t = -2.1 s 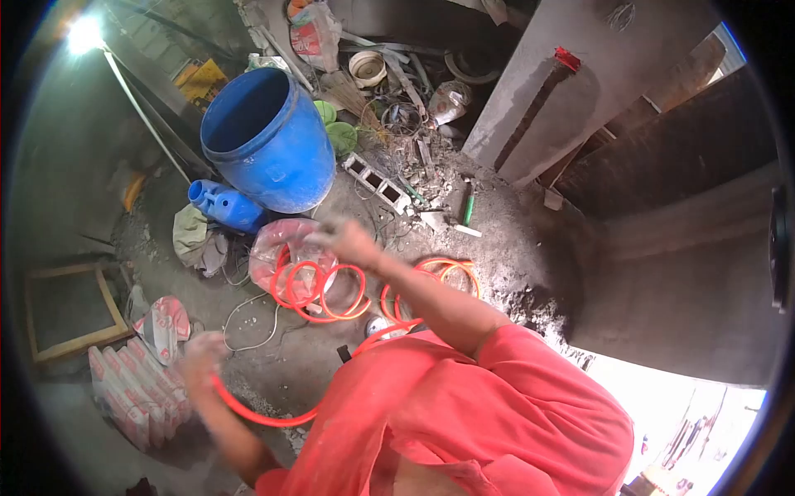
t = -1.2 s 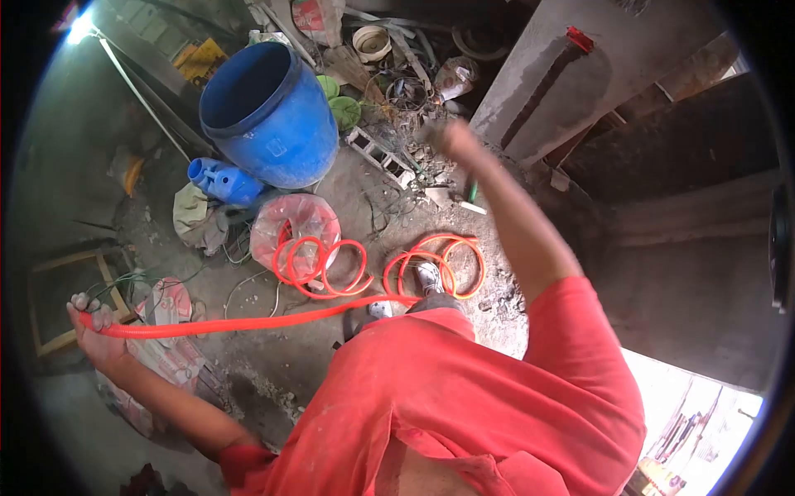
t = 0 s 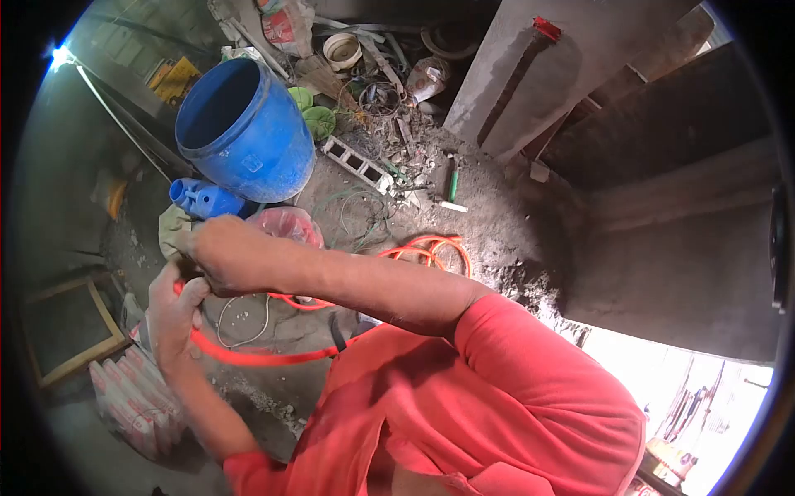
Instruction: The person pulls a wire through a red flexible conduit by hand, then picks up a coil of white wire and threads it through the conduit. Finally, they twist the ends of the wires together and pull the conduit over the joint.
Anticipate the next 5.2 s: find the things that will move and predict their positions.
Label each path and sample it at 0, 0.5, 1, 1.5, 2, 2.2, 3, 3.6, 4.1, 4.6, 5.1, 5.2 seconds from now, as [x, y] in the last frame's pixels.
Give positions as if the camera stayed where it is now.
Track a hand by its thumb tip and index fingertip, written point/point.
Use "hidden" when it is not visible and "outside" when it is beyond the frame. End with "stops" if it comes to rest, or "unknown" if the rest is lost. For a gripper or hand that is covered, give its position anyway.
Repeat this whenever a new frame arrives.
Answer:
red flexible conduit: [292, 358] [290, 375] [277, 374] [271, 393] [253, 358] [270, 361] [323, 368] [361, 370] [349, 345] [334, 352] [329, 330] [322, 340]
bundle of thin green and brown wires: [354, 211] [215, 299] [262, 324] [252, 341] [232, 246] [213, 236] [278, 264] [326, 283] [296, 163] [276, 85] [276, 184] [260, 204]
left hand: [208, 283]/[202, 261] [204, 321]/[198, 314] [75, 436]/[70, 425] [91, 449]/[85, 440] [148, 282]/[134, 248] [207, 265]/[201, 263] unknown
right hand: [209, 273]/[195, 256] [237, 291]/[234, 276] [281, 337]/[294, 319] [349, 289]/[330, 272] [248, 243]/[244, 223] [237, 227]/[233, 212] unknown

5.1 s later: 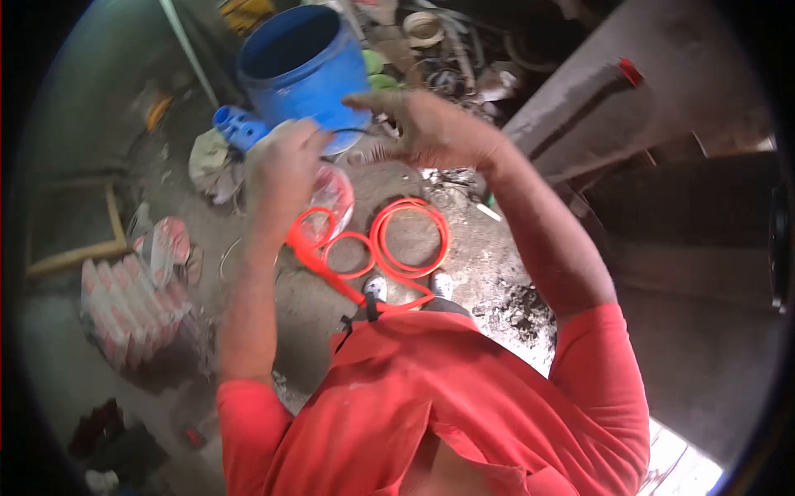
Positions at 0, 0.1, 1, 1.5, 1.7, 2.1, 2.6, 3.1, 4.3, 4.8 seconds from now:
red flexible conduit: [354, 295] [345, 303] [322, 341] [344, 326] [302, 313] [379, 316] [409, 306] [409, 270] [374, 349] [384, 312]
bundle of thin green and brown wires: [348, 130] [324, 145] [297, 177] [355, 101] [305, 33] [389, 202] [414, 214] [392, 226] [343, 165] [428, 94]
left hand: [318, 137]/[306, 134] [313, 153]/[302, 150] [287, 189]/[281, 185] [236, 238]/[232, 234] [124, 209]/[123, 197] [319, 209]/[320, 205] [355, 213]/[340, 174] [316, 180]/[316, 173] [346, 193]/[341, 190] [287, 222]/[283, 222]
right hand: [371, 137]/[357, 95] [349, 140]/[351, 121] [299, 182]/[282, 160] outside outside [447, 200]/[434, 163] [434, 217]/[438, 215] [451, 240]/[442, 233] [366, 179]/[356, 160] [608, 21]/[601, 23]

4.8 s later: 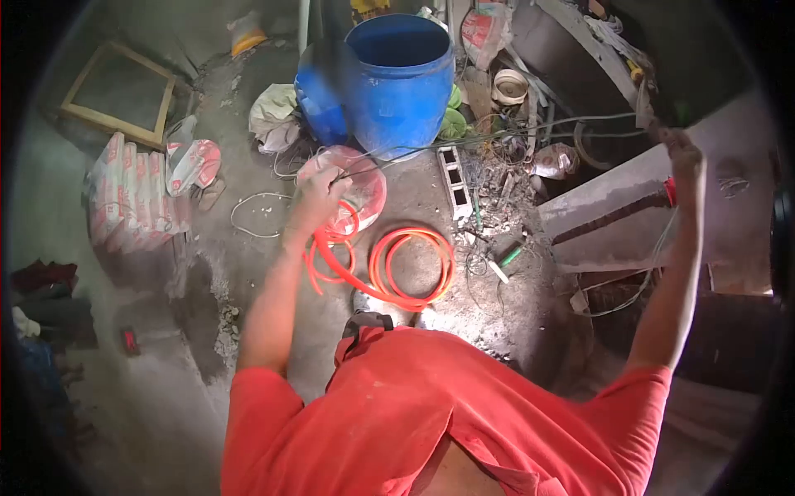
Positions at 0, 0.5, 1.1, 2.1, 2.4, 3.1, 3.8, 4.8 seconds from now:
red flexible conduit: [385, 299] [370, 338] [380, 320] [373, 263] [356, 291] [348, 293] [351, 271] [374, 299]
bundle of thin green and brown wires: [509, 131] [418, 171] [414, 178] [435, 276] [476, 300] [383, 233] [391, 272] [426, 235]
left hand: [342, 180]/[337, 180] [361, 176]/[350, 187] [377, 195]/[376, 181] [258, 165]/[259, 167] [185, 210]/[188, 212] [378, 205]/[392, 218] [312, 138]/[316, 145] [435, 251]/[432, 249]
right hand: [665, 131]/[658, 131] [556, 199]/[563, 192] [433, 193]/[430, 200] [461, 281]/[462, 283] [515, 305]/[515, 306] [382, 250]/[385, 245] [440, 344]/[443, 344] [461, 215]/[435, 217]

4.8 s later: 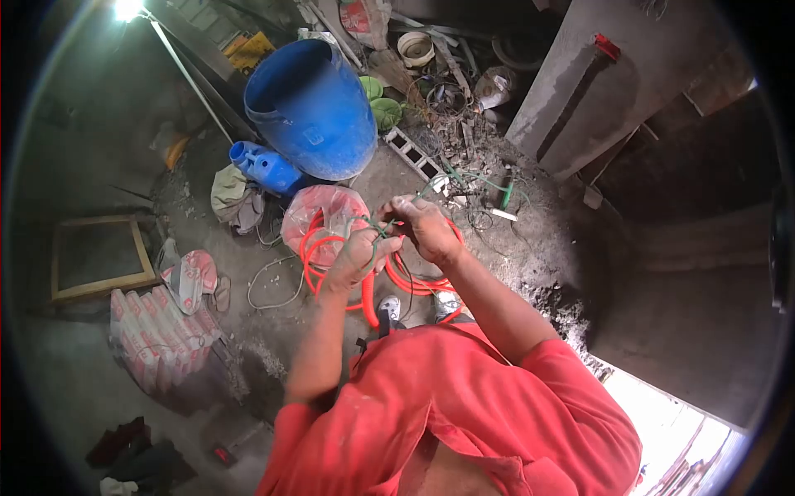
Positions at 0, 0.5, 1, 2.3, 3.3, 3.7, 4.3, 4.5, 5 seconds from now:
red flexible conduit: [369, 310] [365, 306] [385, 285] [342, 252] [362, 307] [364, 306] [364, 307] [361, 306] [365, 311]
bundle of thin green and brown wires: [383, 229] [390, 219] [396, 220] [395, 255] [421, 235] [419, 235] [458, 225] [473, 228] [483, 173]
left hand: [397, 238]/[397, 238] [397, 234]/[387, 227] [384, 235]/[379, 220] [386, 261]/[383, 258] [379, 241]/[380, 234] [382, 245]/[381, 242] [378, 240]/[379, 239] [360, 231]/[358, 228] [331, 226]/[331, 230]
right hand: [402, 193]/[384, 209] [394, 214]/[397, 215] [388, 215]/[395, 214] [425, 242]/[420, 239] [479, 229]/[477, 240] [475, 221]/[468, 218] [537, 201]/[536, 205] [541, 209]/[536, 208] [536, 189]/[544, 151]

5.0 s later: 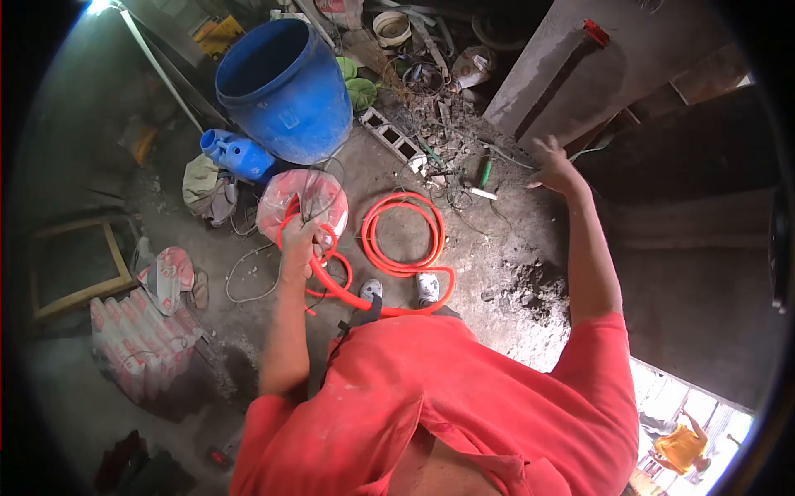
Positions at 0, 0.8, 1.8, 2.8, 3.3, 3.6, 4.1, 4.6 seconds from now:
red flexible conduit: [360, 304] [356, 304] [355, 298] [340, 305] [363, 254] [374, 255] [405, 248] [426, 218]
bundle of thin green and brown wires: [478, 155] [341, 226] [357, 208] [348, 246] [363, 269] [375, 258] [456, 205] [481, 208]
left hand: [318, 215]/[318, 219] [320, 204]/[327, 203] [345, 196]/[343, 195] [320, 231]/[318, 227] [341, 248]/[337, 246] [333, 219]/[327, 221] [389, 185]/[388, 183] [374, 171]/[371, 170]
right hand: [528, 171]/[536, 133] [355, 239]/[349, 238] [380, 258]/[378, 253] [368, 274]/[375, 271] [376, 275]/[385, 272] [395, 263]/[403, 260] [495, 192]/[492, 193] [524, 177]/[524, 181]

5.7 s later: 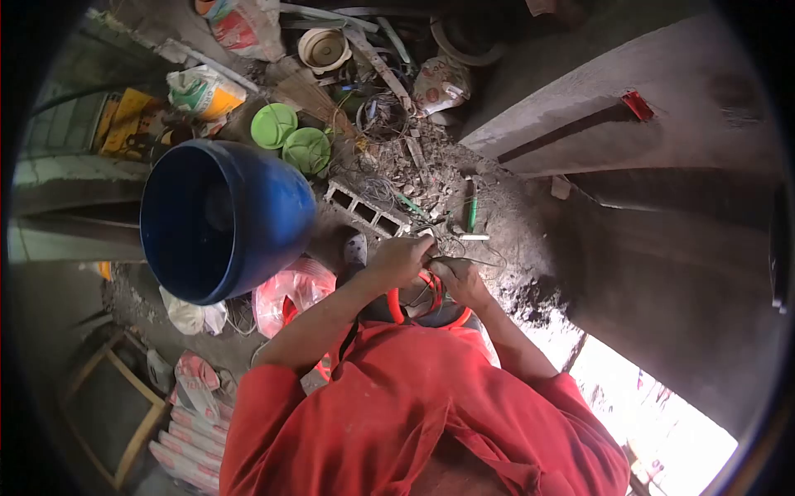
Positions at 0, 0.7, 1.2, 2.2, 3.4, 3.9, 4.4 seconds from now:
red flexible conduit: [397, 312] [387, 304] [453, 292] [449, 300] [474, 198] [489, 214] [492, 183]
bundle of thin green and brown wires: [447, 258] [429, 225] [467, 230] [447, 240] [506, 281] [510, 291] [513, 277]
left hand: [430, 253]/[432, 241] [320, 228]/[301, 213] [426, 231]/[426, 227] [432, 253]/[437, 240] [423, 178]/[417, 173] [456, 160]/[452, 160] [442, 154]/[440, 157]
right hand: [435, 265]/[431, 260] [453, 239]/[457, 242] [478, 244]/[477, 245] [448, 262]/[447, 262] [525, 296]/[524, 306] [512, 345]/[510, 354] [518, 317]/[515, 326]

